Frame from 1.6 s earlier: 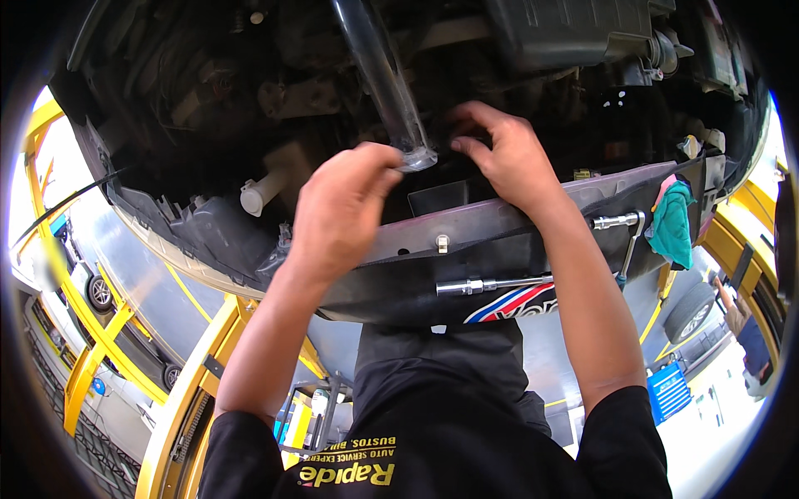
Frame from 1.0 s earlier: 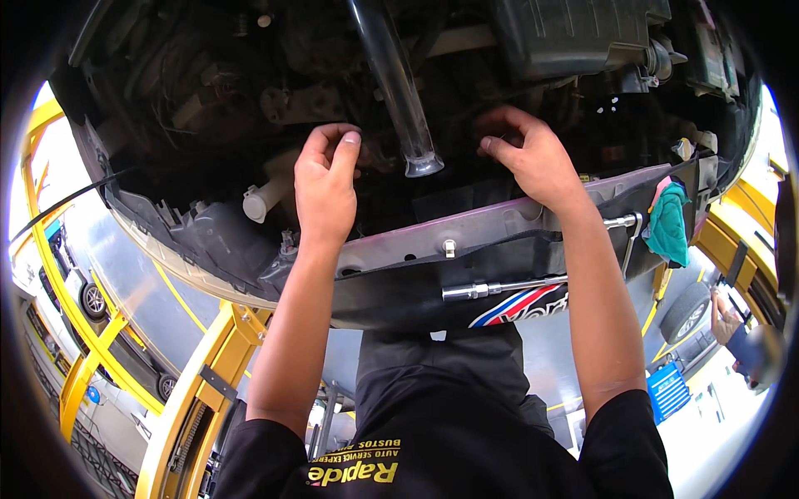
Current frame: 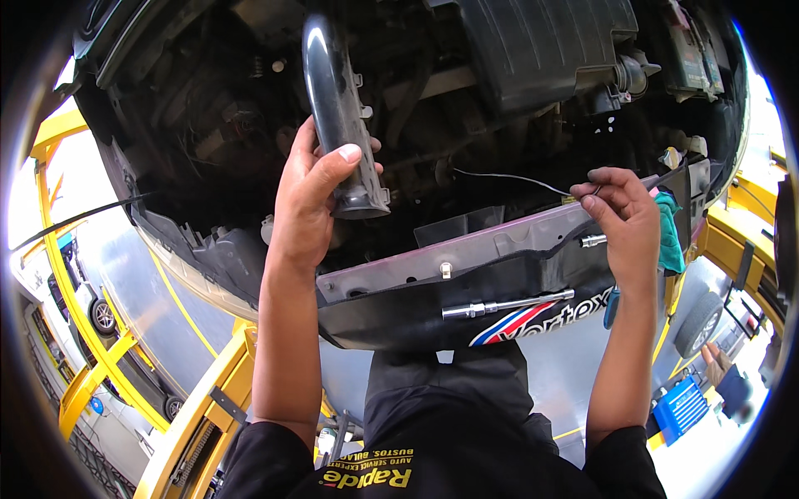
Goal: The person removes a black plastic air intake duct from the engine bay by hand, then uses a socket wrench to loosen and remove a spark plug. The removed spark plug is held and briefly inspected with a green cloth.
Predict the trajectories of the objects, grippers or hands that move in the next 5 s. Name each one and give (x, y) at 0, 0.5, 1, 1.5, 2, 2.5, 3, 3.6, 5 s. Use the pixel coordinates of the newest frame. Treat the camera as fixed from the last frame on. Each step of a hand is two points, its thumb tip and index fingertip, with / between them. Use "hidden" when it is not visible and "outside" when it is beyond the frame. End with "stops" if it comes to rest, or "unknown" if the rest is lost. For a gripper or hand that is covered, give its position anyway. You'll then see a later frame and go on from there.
black plastic air intake duct: (332, 106) (349, 87) (361, 76) (370, 63) (367, 69) (257, 100) (205, 136) (257, 120) (450, 209)
thin metal wire: (518, 178) (474, 187) (453, 161) (432, 137) (433, 139) (435, 141) (430, 149) hidden hidden
left hand: (354, 149)/(347, 113) (356, 139)/(367, 122) (360, 157)/(375, 146) (294, 7)/outside (282, 2)/outside (193, 63)/(174, 52) (148, 130)/(172, 106) (169, 169)/(184, 127) (411, 354)/(341, 327)
right hand: (588, 200)/(591, 175) (498, 192)/(496, 174) (434, 116)/(425, 99) (444, 136)/(431, 86) (432, 139)/(429, 86) (433, 144)/(431, 88) (435, 152)/(431, 91) (457, 193)/(469, 117) (570, 262)/(549, 195)

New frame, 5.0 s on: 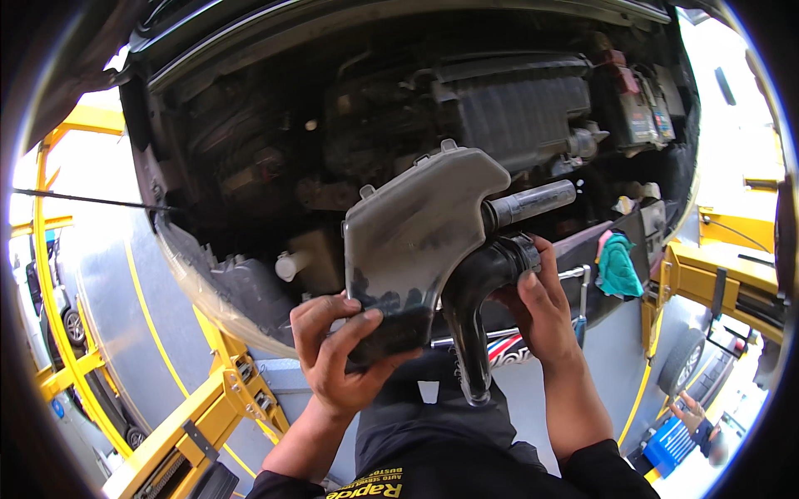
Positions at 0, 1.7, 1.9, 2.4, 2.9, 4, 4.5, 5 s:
black plastic air intake duct: (443, 249) hidden (613, 250) (587, 205) stops
ratchet wrench with blue handle: (583, 303) (583, 303) (583, 303) (583, 303) (577, 316) (449, 121) (396, 73) (398, 88)
short chrome socket extension: (569, 273) (569, 273) (569, 273) (569, 273) (569, 273) (411, 105) (374, 77) hidden
left hand: (417, 351)/(373, 316) (605, 375)/(614, 363) (547, 394)/(552, 383) (400, 301)/(399, 297) (472, 355)/(478, 338) (403, 133)/(414, 120) (377, 73)/(374, 64) (381, 77)/(377, 64)

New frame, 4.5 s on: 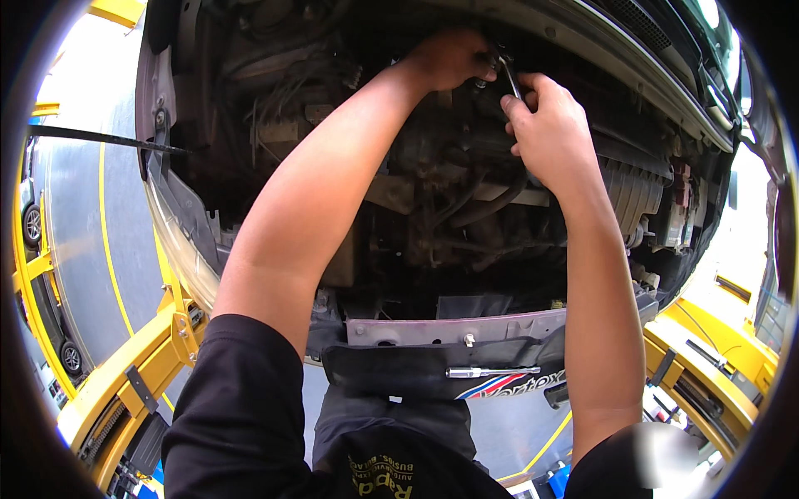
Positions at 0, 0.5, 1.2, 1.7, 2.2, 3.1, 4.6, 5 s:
ratchet wrench with blue handle: (513, 90) (510, 107) (515, 108) (517, 108) (495, 106) (476, 114) (508, 112) (502, 109)
left hand: (493, 78)/(488, 63) (494, 83)/(490, 65) (501, 80)/(494, 62) (500, 76)/(493, 63) (512, 49)/(507, 48) (496, 29)/(488, 44) (497, 83)/(486, 64) (488, 79)/(481, 59)
right hand: (512, 96)/(522, 84) (488, 125)/(506, 109) (500, 131)/(522, 103) (502, 131)/(524, 105) (496, 135)/(508, 115) (492, 155)/(517, 103) (517, 130)/(525, 134) (520, 130)/(523, 134)

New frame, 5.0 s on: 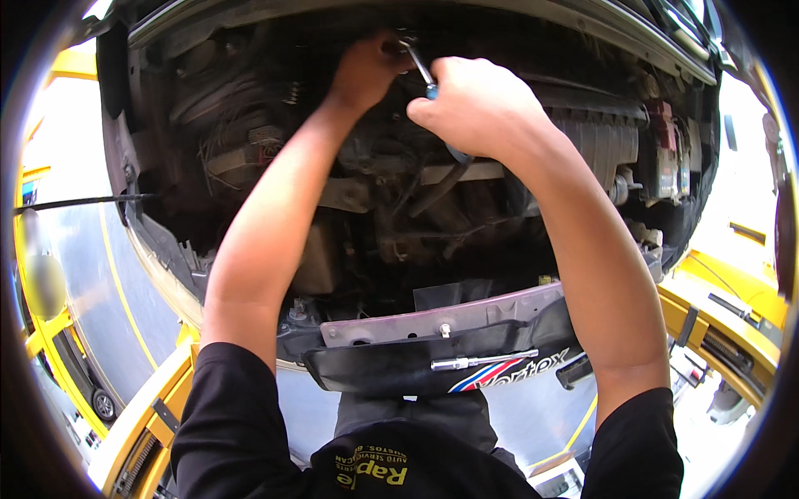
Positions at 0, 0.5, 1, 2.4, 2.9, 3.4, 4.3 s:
ratchet wrench with blue handle: (431, 87) (402, 62) (375, 41) (460, 71) (470, 72) (551, 368) (554, 344)
short chrome socket extension: hidden hidden hidden hidden (402, 42) (516, 333) (537, 328)
left hand: (413, 61)/(404, 43) (388, 58)/(386, 50) (376, 67)/(373, 57) (421, 57)/(410, 43) (421, 54)/(413, 37) (388, 63)/(377, 44) (330, 73)/(336, 67)
right hand: (434, 103)/(448, 106) (423, 106)/(426, 107) (385, 110)/(388, 101) (447, 87)/(461, 72) (463, 95)/(475, 88) (550, 395)/(535, 376) (551, 365)/(557, 351)

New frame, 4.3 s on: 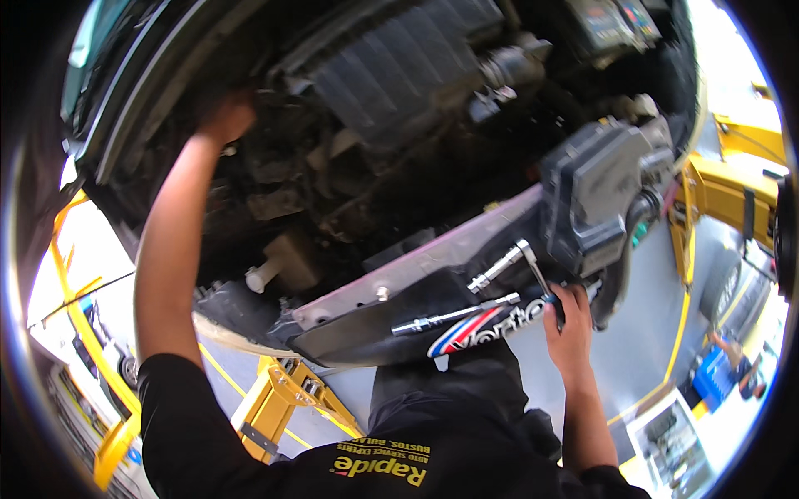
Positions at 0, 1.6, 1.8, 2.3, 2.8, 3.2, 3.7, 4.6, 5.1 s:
green cloth: (638, 233) (638, 233) (638, 233) (638, 233) (631, 232) (669, 212) (384, 348) (284, 334) (285, 116)
left hand: (242, 115)/(247, 106) (239, 107)/(236, 109) (239, 103)/(238, 107) (216, 95)/(216, 88) (456, 319)/(453, 305) (441, 327)/(442, 307) (379, 355)/(394, 328) (292, 340)/(293, 330) (276, 108)/(271, 83)
right hand: (551, 308)/(556, 289) (544, 308)/(550, 288) (542, 307)/(549, 287) (543, 307)/(549, 285) (631, 225)/(632, 219) (684, 226)/(681, 215) (336, 296)/(357, 279) (290, 76)/(280, 57) (283, 68)/(276, 53)

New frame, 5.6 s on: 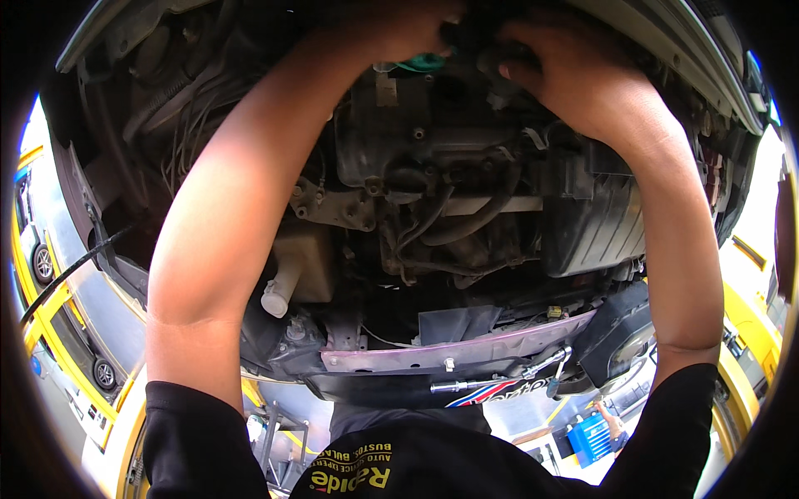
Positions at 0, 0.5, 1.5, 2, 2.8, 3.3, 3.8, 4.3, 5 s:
ratchet wrench with blue handle: (559, 372) (559, 372) (563, 350) (531, 367) (537, 386) (557, 373) (585, 333) (558, 152) (491, 144)
long chrome spark plug socket extension: (477, 384) (477, 384) (435, 408) (524, 343) (430, 127) (458, 13) (451, 54) (472, 61) hidden
short chrome socket extension: (543, 364) (543, 364) (538, 349) (512, 355) (484, 384) stops
green cloth: (422, 62) (301, 336) (398, 473) (403, 418) (417, 252) (407, 87) (400, 114) (438, 118) (465, 303)
left hand: (441, 35)/(460, 9) (258, 307)/(306, 298) (444, 443)/(425, 435) (503, 373)/(496, 360) (469, 204)/(478, 184) (481, 31)/(474, 18) (462, 87)/(435, 56) (488, 88)/(464, 59) (519, 227)/(495, 146)
right hand: (526, 60)/(529, 40) (523, 409)/(521, 395) (549, 369)/(567, 352) (525, 368)/(537, 351) (541, 373)/(553, 353) (555, 378)/(570, 353) (580, 350)/(597, 304) (547, 107)/(537, 69) (495, 75)/(508, 53)

